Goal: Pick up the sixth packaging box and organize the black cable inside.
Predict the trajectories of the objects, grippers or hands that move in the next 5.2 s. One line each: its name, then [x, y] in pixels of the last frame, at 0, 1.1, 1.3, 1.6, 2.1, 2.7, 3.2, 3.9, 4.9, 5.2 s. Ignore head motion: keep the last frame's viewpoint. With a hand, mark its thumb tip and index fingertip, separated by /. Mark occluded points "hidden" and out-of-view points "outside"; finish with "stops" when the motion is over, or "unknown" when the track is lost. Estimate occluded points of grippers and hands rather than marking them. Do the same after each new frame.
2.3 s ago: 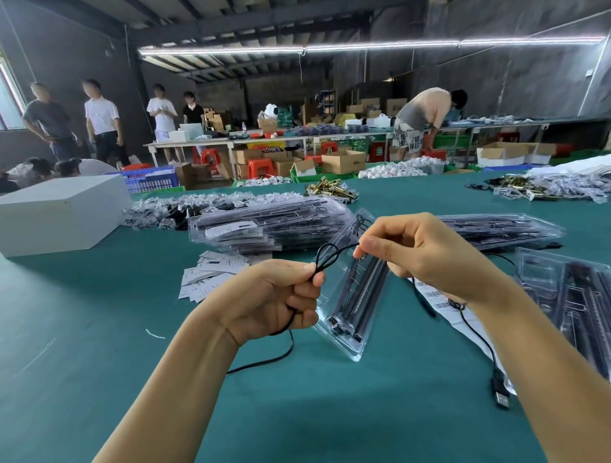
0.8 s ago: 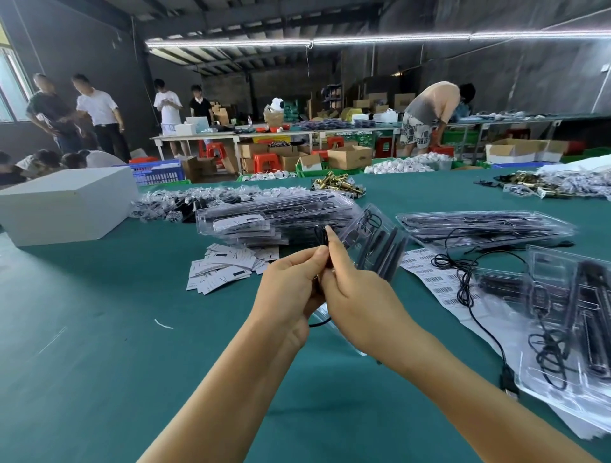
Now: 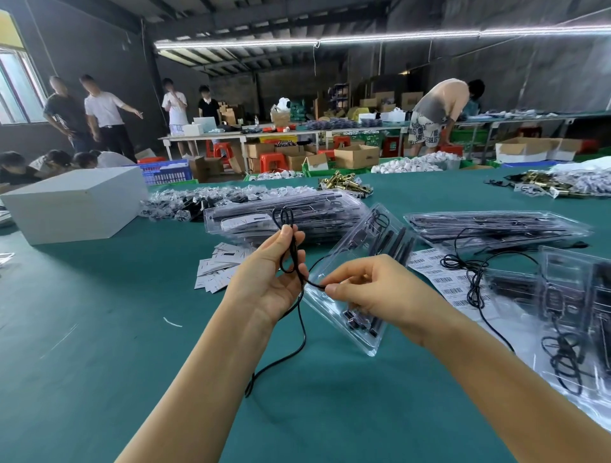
black USB cable: [288, 248] [331, 281] [336, 273] [346, 261] [326, 270] [329, 270] [328, 268] [342, 251] [338, 248] [326, 245]
left hand: [295, 227]/[301, 230] [345, 269]/[355, 281] [337, 264]/[354, 281] [341, 254]/[354, 267] [323, 259]/[330, 270] [329, 254]/[326, 266] [301, 260]/[305, 276] [322, 235]/[328, 241] [342, 253]/[362, 269] [331, 249]/[346, 258]
right hand: [321, 289]/[318, 291] [346, 269]/[358, 262] [343, 261]/[345, 246] [348, 252]/[346, 250] [330, 268]/[322, 268] [330, 270]/[335, 269] [337, 279]/[335, 272] [343, 264]/[339, 256] [345, 255]/[344, 273] [334, 261]/[333, 264]

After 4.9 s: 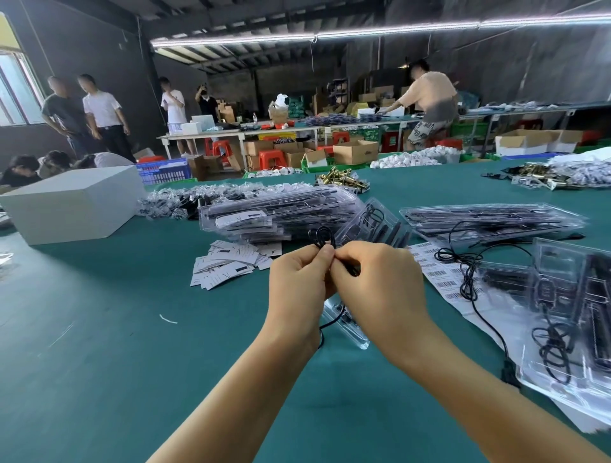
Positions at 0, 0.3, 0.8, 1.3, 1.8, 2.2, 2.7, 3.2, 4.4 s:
black USB cable: [327, 242] [315, 240] [277, 236] [268, 237] [316, 258] [322, 292] [326, 288] [319, 289] [321, 259]
left hand: [331, 247]/[350, 263] [320, 243]/[334, 252] [276, 223]/[284, 223] [262, 225]/[275, 231] [319, 247]/[327, 255] [335, 282]/[341, 291] [334, 275]/[348, 291] [315, 286]/[324, 304] [316, 252]/[333, 249]
right hand: [333, 249]/[333, 267] [323, 255]/[322, 259] [310, 260]/[305, 273] [294, 297]/[322, 321] [324, 271]/[335, 275] [337, 282]/[345, 276] [336, 274]/[334, 274] [324, 277]/[327, 272] [328, 275]/[327, 294]

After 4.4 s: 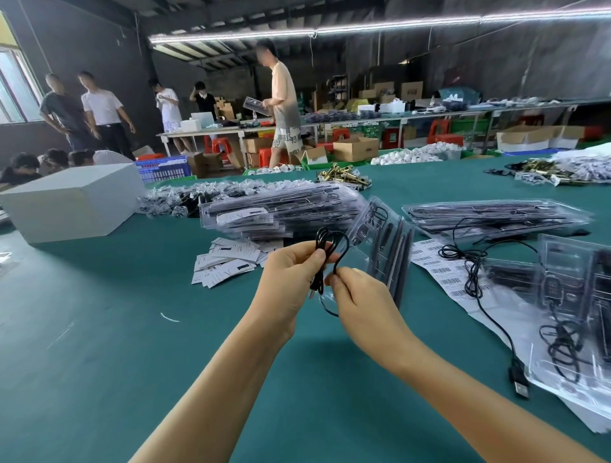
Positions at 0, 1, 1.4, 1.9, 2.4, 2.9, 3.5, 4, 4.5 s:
black USB cable: [325, 256] [306, 259] [272, 252] [282, 243] [272, 281] [340, 321] [343, 347] [350, 333] [293, 300]
clear plastic blister package with black parts: [374, 260] [374, 260] [372, 264] [374, 231] [316, 274] [305, 261] [312, 268] stops
left hand: [320, 250]/[337, 246] [306, 252]/[317, 249] [275, 243]/[282, 241] [286, 231]/[296, 225] [282, 276]/[299, 273] [345, 315]/[358, 320] [353, 340]/[352, 335] [350, 333]/[349, 350] [297, 284]/[313, 287]
right hand: [332, 272]/[331, 292] [310, 293]/[309, 293] [321, 326]/[317, 289] [407, 254]/[368, 239] [381, 323]/[362, 339] [353, 328]/[346, 271] [346, 302]/[374, 328] [341, 299]/[367, 327] [298, 344]/[291, 358]

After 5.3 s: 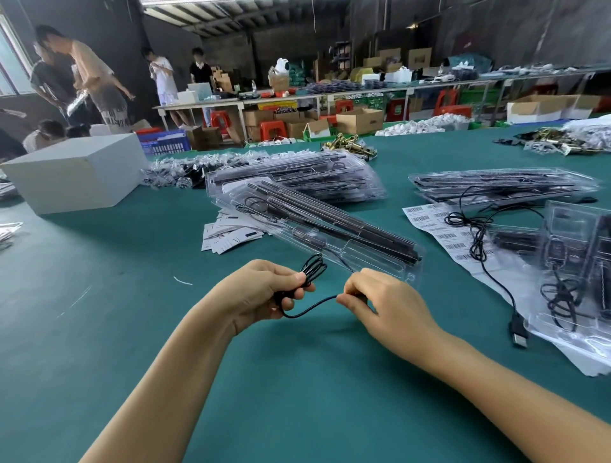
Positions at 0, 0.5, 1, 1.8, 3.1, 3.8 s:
black USB cable: [301, 282] [315, 295] [319, 297] [358, 274] [368, 270] [365, 286]
left hand: [307, 278]/[313, 292] [318, 296]/[323, 309] [326, 300]/[333, 313] [348, 280]/[364, 286] [360, 279]/[354, 286] [353, 285]/[364, 276]
right hand: [337, 293]/[350, 300] [344, 286]/[360, 297] [345, 276]/[359, 290] [365, 270]/[354, 272] [365, 264]/[355, 269] [364, 280]/[365, 280]

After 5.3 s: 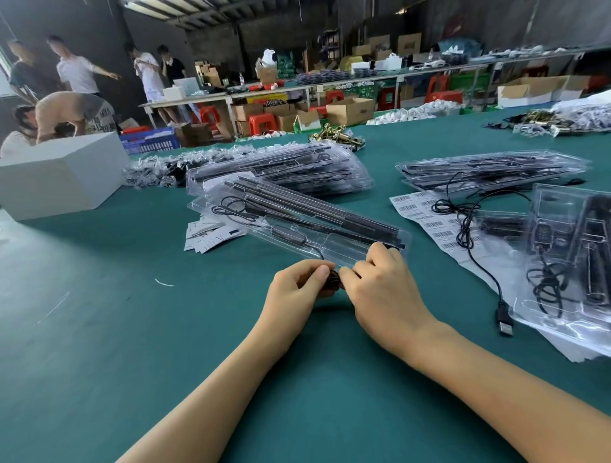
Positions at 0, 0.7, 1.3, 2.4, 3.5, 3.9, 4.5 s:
black USB cable: [333, 280] [350, 271] [344, 288] [352, 281] [340, 263] [342, 272] [343, 271]
clear plastic blister package with black parts: [302, 224] [291, 228] [269, 267] stops
left hand: [325, 269]/[338, 267] [265, 247]/[273, 229] [316, 286]/[316, 259] [309, 282]/[308, 262] [297, 246]/[293, 258] [299, 247]/[295, 260] [302, 252]/[299, 260]
right hand: [374, 297]/[364, 298] [355, 264]/[358, 272] [348, 281]/[351, 283] [355, 277]/[355, 275] [378, 254]/[367, 262] [378, 261]/[368, 274] [357, 287]/[376, 291]

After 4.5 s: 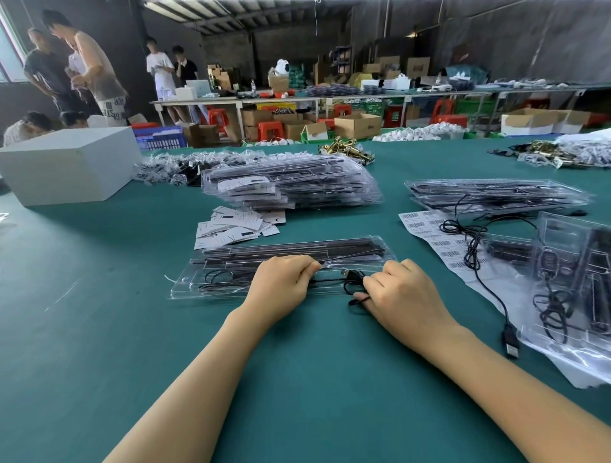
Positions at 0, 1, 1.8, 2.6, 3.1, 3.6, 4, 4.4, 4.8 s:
black USB cable: [354, 282] [354, 284] [346, 281] [343, 274] [341, 275] [339, 277] [351, 273] [362, 276] [360, 275]
left hand: [315, 260]/[310, 268] [315, 260]/[310, 271] [314, 259]/[314, 266] [314, 259]/[314, 266] [315, 261]/[316, 267] [322, 272]/[322, 264] [331, 285]/[325, 261] [327, 279]/[326, 264] [327, 274]/[325, 262]
right hand: [366, 298]/[386, 304] [379, 288]/[374, 290] [393, 295]/[374, 298] [391, 292]/[374, 295] [380, 312]/[366, 303] [370, 297]/[357, 297] [355, 291]/[343, 268] [366, 309]/[354, 288] [362, 296]/[351, 284]

